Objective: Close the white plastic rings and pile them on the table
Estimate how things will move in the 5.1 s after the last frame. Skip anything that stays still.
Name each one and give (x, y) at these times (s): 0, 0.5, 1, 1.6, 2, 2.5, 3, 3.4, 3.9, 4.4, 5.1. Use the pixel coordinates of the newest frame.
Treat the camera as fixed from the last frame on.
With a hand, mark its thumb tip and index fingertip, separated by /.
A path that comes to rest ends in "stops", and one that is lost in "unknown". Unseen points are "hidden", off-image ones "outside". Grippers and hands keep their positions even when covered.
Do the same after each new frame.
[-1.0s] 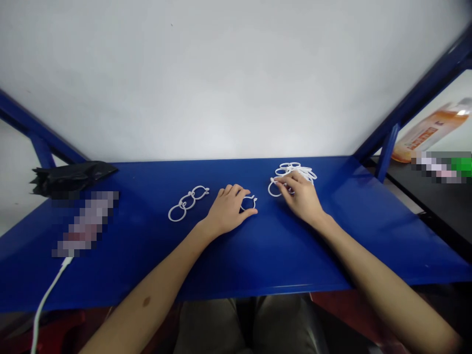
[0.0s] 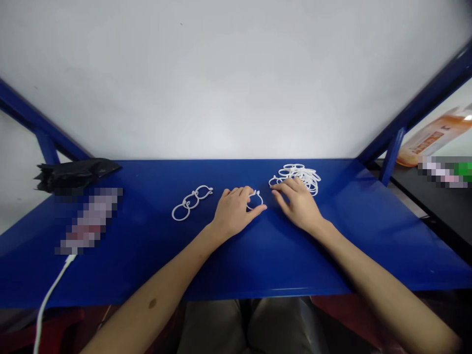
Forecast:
white plastic ring: (254, 201) (253, 202) (253, 203) (258, 203) (267, 207) (261, 208) (268, 220) (265, 210) (264, 214) (264, 215) (263, 220)
left hand: (263, 205)/(253, 196) (261, 206)/(251, 198) (262, 207)/(252, 199) (268, 212)/(258, 198) (261, 197)/(261, 197) (261, 195)/(253, 203) (269, 201)/(256, 211) (266, 205)/(264, 202) (259, 200)/(260, 202) (259, 199)/(259, 207) (258, 202)/(257, 212)
right hand: (275, 192)/(269, 188) (278, 184)/(276, 184) (293, 181)/(291, 179) (264, 199)/(265, 205) (265, 202)/(264, 206) (265, 203)/(263, 202) (263, 214)/(265, 222) (266, 204)/(266, 207) (264, 205)/(266, 211) (264, 207)/(266, 213) (264, 213)/(263, 217)

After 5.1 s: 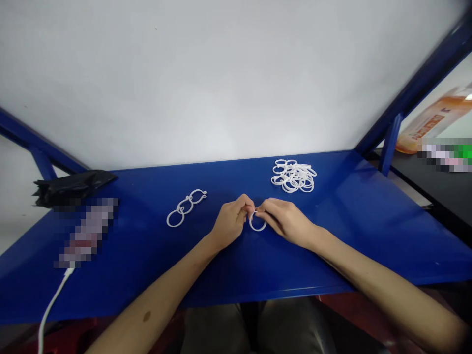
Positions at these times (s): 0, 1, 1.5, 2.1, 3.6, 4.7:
white plastic ring: (257, 221) (288, 180) hidden hidden hidden hidden
white plastic ring: (196, 197) hidden hidden (250, 204) (299, 175) hidden
white plastic ring: (185, 206) (185, 206) (185, 206) (185, 206) (183, 208) (237, 196)
left hand: (251, 203)/(252, 213) (218, 192)/(217, 190) (217, 193)/(216, 189) (248, 209)/(249, 199) (220, 193)/(212, 188) (247, 207)/(248, 192)
right hand: (258, 214)/(258, 218) (286, 176)/(278, 175) (281, 180)/(272, 175) (256, 211)/(254, 209) (296, 170)/(291, 168) (290, 158)/(289, 162)

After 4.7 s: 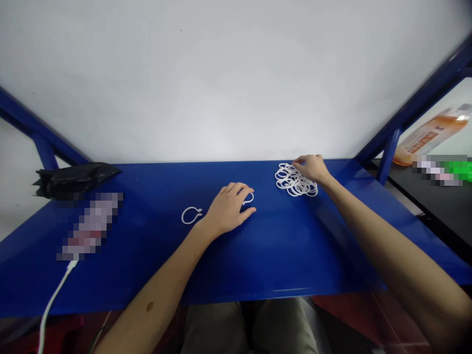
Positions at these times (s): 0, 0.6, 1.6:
white plastic ring: (246, 197) (256, 198) (261, 201)
left hand: (253, 208)/(254, 194) (253, 203)/(255, 203) (256, 192)/(251, 198)
right hand: (294, 163)/(292, 166) (261, 208)/(252, 198) (263, 208)/(257, 199)

